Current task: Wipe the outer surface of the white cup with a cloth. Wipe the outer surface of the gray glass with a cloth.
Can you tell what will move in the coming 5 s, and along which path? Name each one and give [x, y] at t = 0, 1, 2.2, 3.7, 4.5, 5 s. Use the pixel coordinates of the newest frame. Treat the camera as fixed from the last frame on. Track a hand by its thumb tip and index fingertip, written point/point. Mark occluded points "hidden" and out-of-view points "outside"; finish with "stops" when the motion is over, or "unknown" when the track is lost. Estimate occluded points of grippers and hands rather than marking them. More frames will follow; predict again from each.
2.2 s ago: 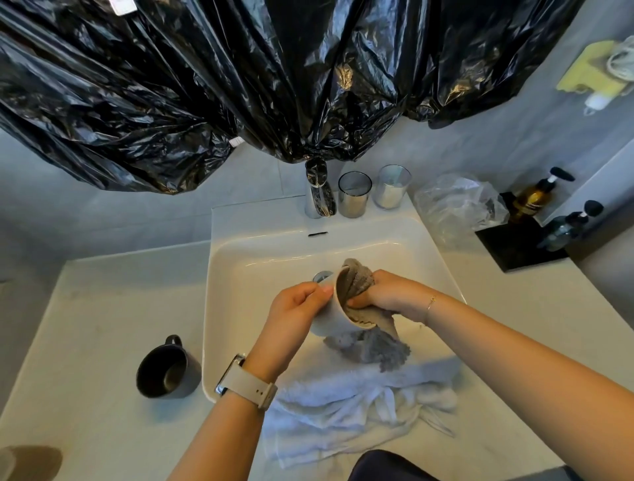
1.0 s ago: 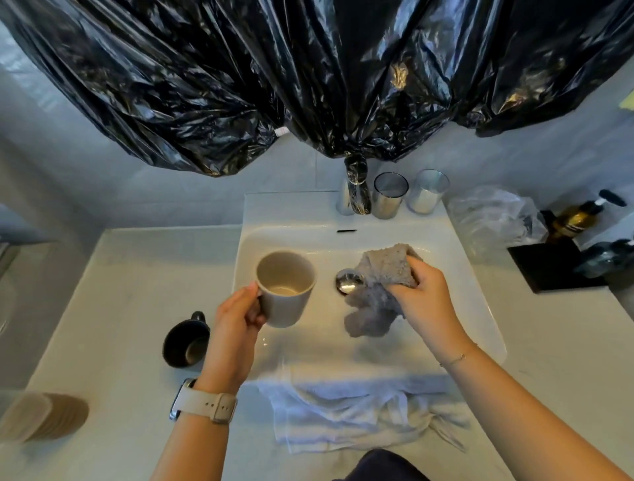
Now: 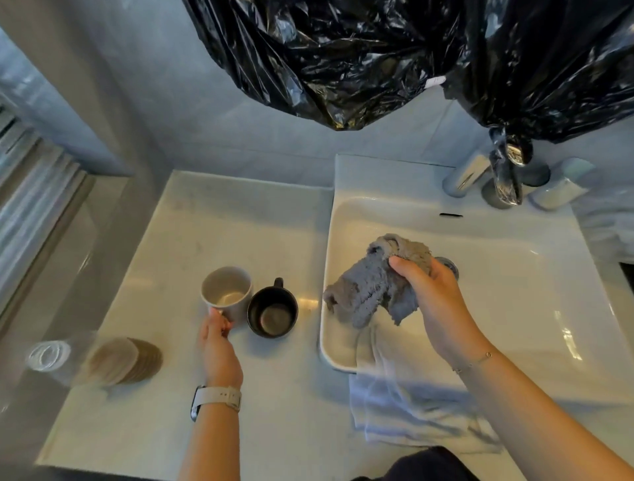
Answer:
gray cloth: [376, 281] [590, 281] [622, 269] [585, 287] [595, 317] [590, 318]
gray tinted glass: [533, 178] [533, 178] [557, 223] [545, 310] [549, 315] [541, 297]
left hand: [212, 311]/[223, 328] [419, 301]/[432, 288] [554, 250]/[536, 203] [543, 283]/[520, 293] [537, 284]/[558, 331] [525, 258]/[521, 278]
right hand: [391, 256]/[387, 248] [607, 271]/[588, 266] outside/[621, 241] [587, 322]/[575, 280] [567, 354]/[549, 311] [564, 340]/[557, 311]

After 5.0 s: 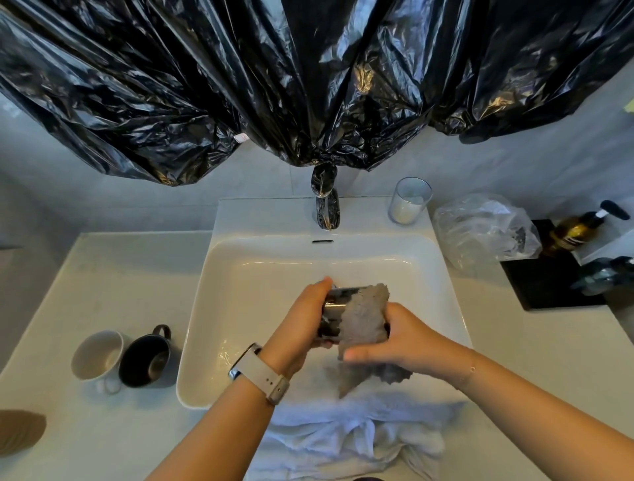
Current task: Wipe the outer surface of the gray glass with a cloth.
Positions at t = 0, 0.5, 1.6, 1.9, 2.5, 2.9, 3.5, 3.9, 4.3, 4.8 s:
gray cloth: [364, 325] [366, 343] [384, 353] [363, 352] [372, 367] [382, 381] [374, 372] [366, 358] [371, 356] [379, 394]
gray tinted glass: [339, 311] [352, 308] [364, 339] [345, 334] [341, 360] [360, 358] [354, 353] [333, 361] [343, 373] [364, 368]
left hand: [329, 278]/[346, 294] [329, 288]/[345, 299] [353, 299]/[383, 331] [340, 302]/[341, 318] [330, 312]/[342, 328] [331, 315]/[342, 341] [331, 314]/[345, 348] [324, 299]/[337, 323] [326, 308]/[340, 330] [338, 307]/[365, 340]
right hand: [341, 350]/[338, 323] [341, 312]/[337, 313] [348, 361]/[351, 354] [330, 361]/[327, 345] [346, 329]/[338, 323] [338, 376]/[336, 353] [338, 379]/[340, 356] [349, 318]/[340, 327] [350, 326]/[339, 324] [344, 381]/[351, 347]

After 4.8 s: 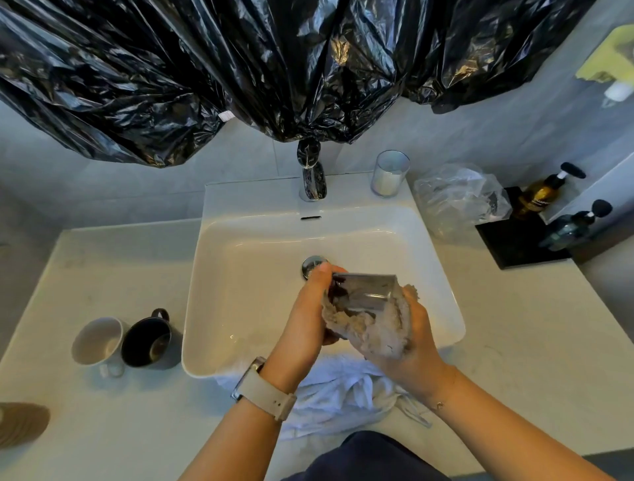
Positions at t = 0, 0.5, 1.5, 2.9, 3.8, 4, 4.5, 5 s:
gray cloth: [374, 329] [377, 303] [370, 312] [390, 261] [354, 371] [357, 289] [353, 362] [353, 281]
gray tinted glass: [361, 296] [357, 279] [354, 285] [328, 275] [323, 293] [318, 284] [323, 285] [318, 287]
left hand: [332, 258]/[359, 286] [322, 257]/[353, 264] [323, 261]/[345, 268] [298, 249]/[314, 263] [298, 263]/[320, 277] [305, 268]/[315, 287] [300, 256]/[312, 268] [307, 259]/[321, 278]
right hand: [343, 324]/[347, 291] [344, 306]/[349, 307] [340, 301]/[345, 302] [392, 230]/[385, 231] [324, 304]/[310, 306] [339, 278]/[344, 292] [341, 308]/[338, 317] [337, 274]/[336, 288]

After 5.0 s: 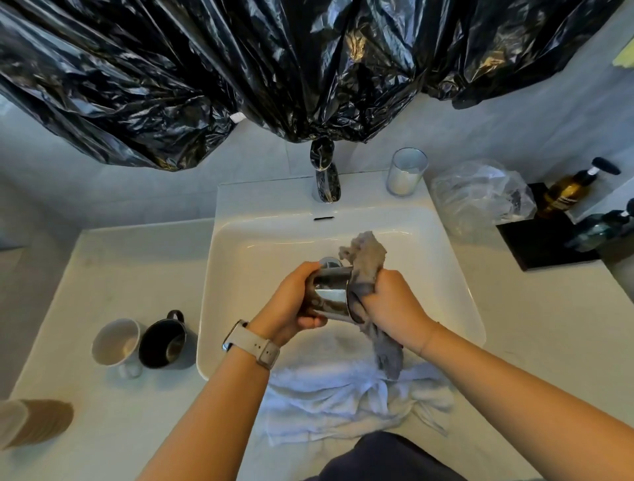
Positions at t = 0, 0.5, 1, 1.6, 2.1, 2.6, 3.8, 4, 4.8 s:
gray cloth: [369, 288] [361, 302] [379, 321] [378, 260] [381, 257] [351, 283] [373, 332] [375, 314] [357, 286]
gray tinted glass: [332, 294] [326, 302] [336, 295] [322, 287] [342, 290] [319, 277] [355, 281] [350, 279] [317, 290]
left hand: [321, 264]/[335, 284] [319, 285]/[331, 305] [312, 266]/[326, 289] [323, 265]/[341, 267] [320, 250]/[368, 261] [314, 253]/[335, 262] [375, 286]/[333, 228] [381, 267]/[354, 238] [309, 267]/[327, 272]
right hand: [352, 279]/[350, 294] [354, 293]/[361, 300] [362, 281]/[354, 281] [377, 244]/[360, 251] [358, 270]/[352, 259] [334, 289]/[327, 287] [378, 263]/[354, 268] [369, 262]/[359, 257] [353, 288]/[338, 294]

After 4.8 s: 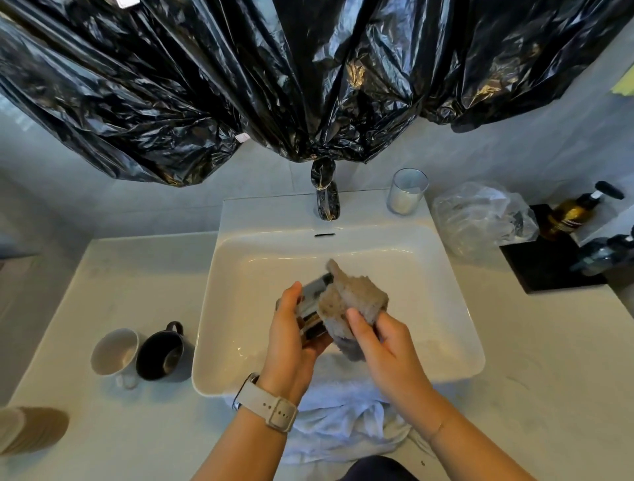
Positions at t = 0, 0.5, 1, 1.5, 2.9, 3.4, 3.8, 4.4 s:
gray cloth: [350, 305] [345, 286] [354, 322] [351, 316] [332, 325] [340, 348] [351, 334] [372, 295]
gray tinted glass: [312, 307] [309, 308] [326, 295] [322, 290] [314, 299] [311, 317] [329, 308] [327, 302]
left hand: [304, 284]/[323, 290] [306, 283]/[316, 287] [347, 285]/[322, 270] [337, 263]/[331, 269] [298, 281]/[318, 288] [309, 292]/[313, 295] [322, 287]/[325, 303] [323, 269]/[348, 280]
right hand: [345, 308]/[331, 313] [329, 307]/[332, 277] [346, 268]/[321, 279] [344, 278]/[342, 265] [323, 311]/[334, 282] [341, 296]/[324, 296] [353, 309]/[347, 295] [358, 287]/[362, 264]

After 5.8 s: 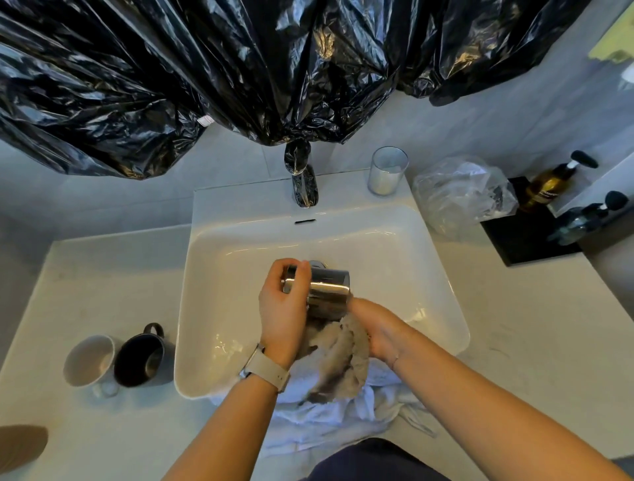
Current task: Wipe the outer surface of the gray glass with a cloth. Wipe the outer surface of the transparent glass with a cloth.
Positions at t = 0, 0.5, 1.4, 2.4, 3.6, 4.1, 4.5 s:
gray cloth: [335, 357] [341, 290] [341, 358] [290, 312] [277, 280] [420, 255] [433, 240]
gray tinted glass: [321, 292] [320, 304] [309, 295] [238, 298] [156, 290] [160, 293] [160, 293]
left hand: [302, 262]/[308, 267] [309, 270]/[319, 291] [284, 273]/[302, 285] [258, 326]/[236, 269] [173, 292]/[140, 264] [352, 241]/[344, 217] [400, 191]/[362, 166]
right hand: [323, 303]/[313, 309] [334, 288]/[331, 285] [326, 300]/[321, 308] [270, 281]/[263, 288] [280, 259]/[273, 252] [426, 229]/[417, 222] [441, 221]/[427, 218]

